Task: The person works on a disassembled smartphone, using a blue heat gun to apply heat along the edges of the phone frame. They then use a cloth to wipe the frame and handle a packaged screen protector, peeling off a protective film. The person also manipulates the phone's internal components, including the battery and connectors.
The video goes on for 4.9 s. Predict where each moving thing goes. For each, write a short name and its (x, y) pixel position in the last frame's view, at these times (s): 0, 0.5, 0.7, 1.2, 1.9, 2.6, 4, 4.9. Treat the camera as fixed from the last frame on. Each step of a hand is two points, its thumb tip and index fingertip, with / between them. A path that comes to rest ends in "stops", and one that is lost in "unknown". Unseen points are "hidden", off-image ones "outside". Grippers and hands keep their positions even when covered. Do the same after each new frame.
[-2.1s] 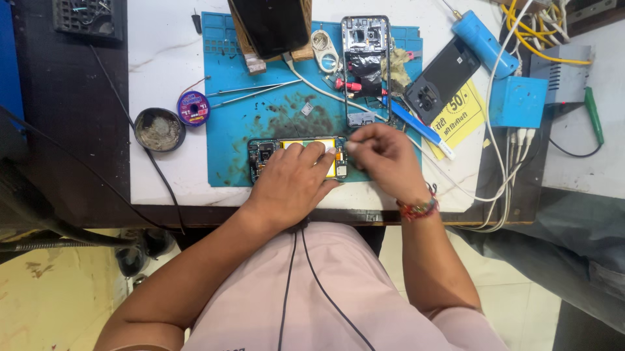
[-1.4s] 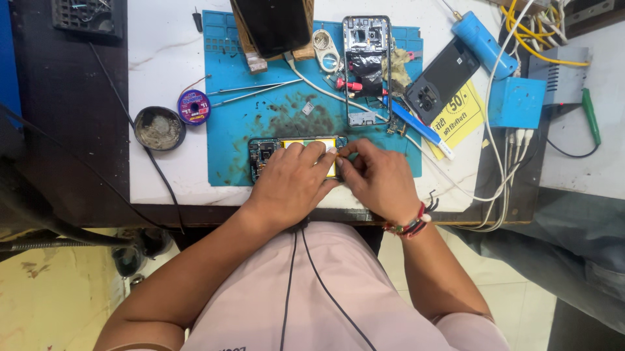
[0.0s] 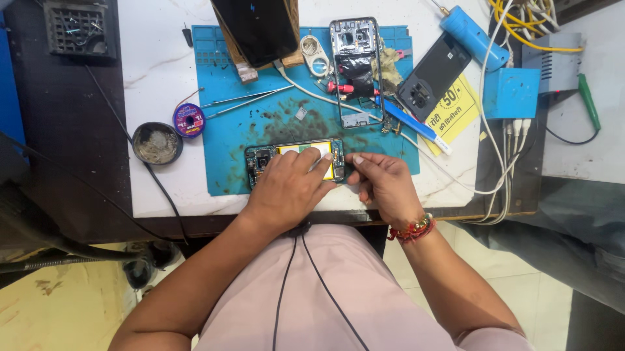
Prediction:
small circuit board: hidden hidden hidden hidden (337, 145) (316, 126) stops
left hand: (332, 188)/(329, 158) (331, 187)/(329, 157) (332, 188)/(329, 156) (331, 188)/(327, 158) (332, 188)/(327, 159) (330, 186)/(325, 155) (331, 188)/(326, 157) (268, 201)/(242, 145)
right hand: (359, 159)/(348, 160) (358, 160)/(349, 161) (358, 158)/(348, 160) (359, 158)/(350, 162) (348, 153)/(355, 155) (346, 145)/(344, 133) (335, 137)/(348, 119) (408, 146)/(416, 144)

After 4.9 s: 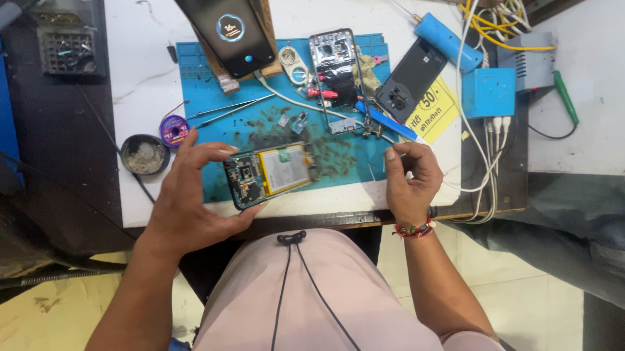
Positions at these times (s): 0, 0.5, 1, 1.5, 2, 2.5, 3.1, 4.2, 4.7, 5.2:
smartphone chassis with battery: (270, 175) (321, 161) (304, 178) (306, 183) (306, 183) (304, 183) (302, 184) (305, 185) (303, 181) (319, 168)
black phone display panel: hidden (327, 160) (307, 177) (307, 182) (307, 182) (306, 181) (304, 182) (240, 131) (200, 128) (200, 128)
blue cylindrical tool with metal rod tip: (448, 43) (448, 43) (448, 43) (448, 43) (448, 43) (448, 43) (448, 43) (448, 43) (433, 33) (468, 58)
flat blue pry tool: (388, 121) (378, 124) (415, 160) (419, 168) (410, 191) (391, 195) (395, 187) (464, 160) (409, 120) (409, 120)
phone inner housing with black foil: (337, 81) (337, 81) (337, 81) (338, 86) (336, 69) (334, 65) stops
red alligator clip leads: (325, 95) (325, 95) (325, 95) (348, 101) (372, 108) stops
left hand: (255, 209)/(226, 155) (357, 193)/(350, 108) (342, 203)/(342, 138) (355, 151)/(372, 135) (348, 130)/(367, 110) (313, 208)/(301, 156) (310, 209)/(299, 156) (244, 162)/(212, 110) (325, 208)/(324, 156) (332, 182)/(317, 170)
right hand: (389, 150)/(397, 148) (394, 138)/(398, 126) (422, 159)/(433, 158) (394, 158)/(394, 153) (381, 175)/(386, 166) (367, 178)/(368, 168) (369, 172)/(367, 166) (445, 169)/(443, 185) (431, 47)/(442, 20) (448, 62)/(487, 39)

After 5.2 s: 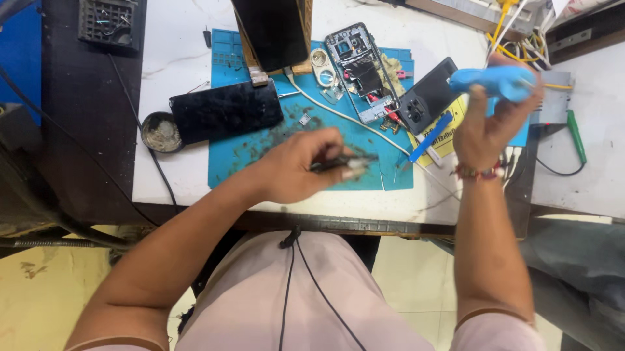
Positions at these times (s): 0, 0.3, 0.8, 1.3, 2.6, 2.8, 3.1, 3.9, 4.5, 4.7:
smartphone chassis with battery: (337, 163) (291, 139) (284, 140) (284, 139) (281, 136) (279, 134) (275, 133) (283, 137) stops
blue cylindrical tool with metal rod tip: (491, 82) (411, 176) (307, 182) (302, 187) (305, 193) (305, 193) (304, 195) (301, 183) stops
left hand: (349, 178)/(335, 164) (240, 88)/(307, 94) (224, 99)/(296, 93) (226, 103)/(292, 94) (221, 99)/(288, 88) (217, 99)/(285, 85) (212, 98)/(280, 82) (226, 106)/(290, 92) stops
right hand: (472, 83)/(513, 67) (419, 170)/(421, 145) (301, 191)/(319, 162) (299, 196)/(316, 172) (302, 204)/(317, 177) (303, 206)/(318, 178) (303, 206)/(317, 181) (299, 197)/(315, 171) stops

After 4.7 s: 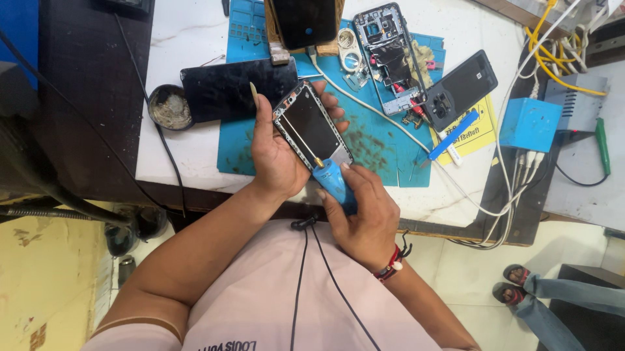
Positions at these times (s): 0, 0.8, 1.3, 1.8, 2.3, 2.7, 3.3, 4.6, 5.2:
blue cylindrical tool with metal rod tip: (333, 183) (351, 171) (354, 171) (353, 177) (351, 172) (349, 172) (346, 175) (337, 182) (330, 189)
right hand: (323, 193)/(345, 169) (337, 178)/(363, 155) (340, 177)/(365, 157) (340, 180)/(365, 162) (338, 177)/(363, 157) (336, 179)/(360, 157) (333, 182)/(358, 159) (325, 190)/(348, 166) (321, 199)/(340, 174)

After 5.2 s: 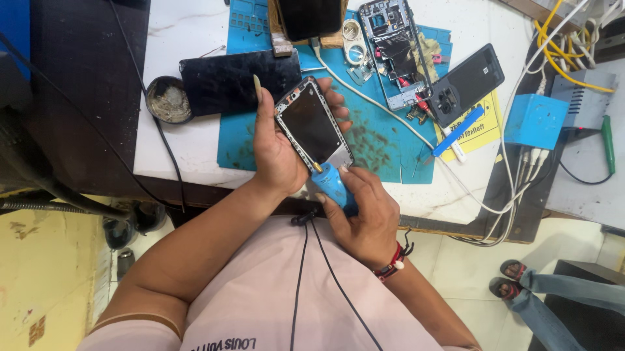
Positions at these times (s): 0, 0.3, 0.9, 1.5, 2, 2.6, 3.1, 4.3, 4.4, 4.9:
smartphone chassis with battery: (313, 131) (303, 121) (290, 105) (277, 96) (279, 106) (277, 106) (275, 108) (281, 115) stops
blue cylindrical tool with metal rod tip: (333, 186) (342, 200) (355, 213) (365, 212) (371, 202) (370, 202) (368, 202) stops
left hand: (258, 91)/(327, 82) (235, 76)/(314, 65) (215, 57)/(301, 44) (196, 53)/(283, 35) (201, 61)/(286, 48) (196, 68)/(278, 47) (194, 73)/(273, 50) (203, 73)/(282, 54) (205, 73)/(285, 56) (207, 73)/(287, 56)
right hand: (323, 197)/(343, 171) (331, 209)/(351, 183) (347, 223)/(364, 198) (355, 221)/(374, 199) (360, 205)/(383, 187) (358, 204)/(380, 187) (356, 205)/(378, 187) (355, 202)/(378, 184) stops

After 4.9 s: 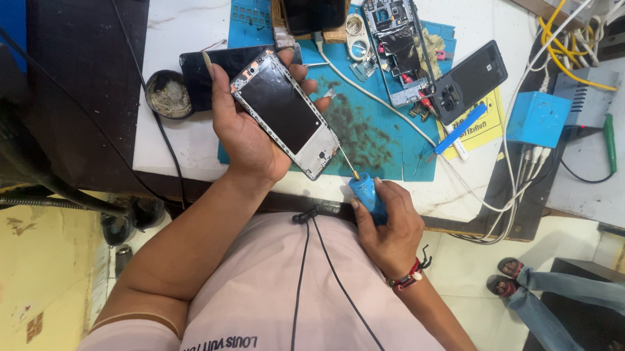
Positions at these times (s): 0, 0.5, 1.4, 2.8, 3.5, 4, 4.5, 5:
smartphone chassis with battery: (285, 114) (290, 119) (309, 133) (319, 140) (375, 156) (341, 159) (337, 156) (334, 156)
blue cylindrical tool with metal rod tip: (367, 197) (370, 197) (368, 186) (381, 191) (432, 164) (405, 147) (398, 176) (385, 190)
left hand: (208, 70)/(289, 53) (219, 70)/(298, 59) (248, 85)/(323, 76) (263, 97)/(330, 86) (265, 125)/(347, 175) (320, 119)/(379, 166) (312, 118)/(369, 151) (310, 120)/(364, 146)
right hand: (356, 201)/(378, 181) (357, 201)/(379, 180) (357, 190)/(380, 170) (378, 188)/(388, 168) (432, 170)/(427, 137) (392, 164)/(406, 129) (385, 183)/(403, 160) (375, 199)/(390, 176)

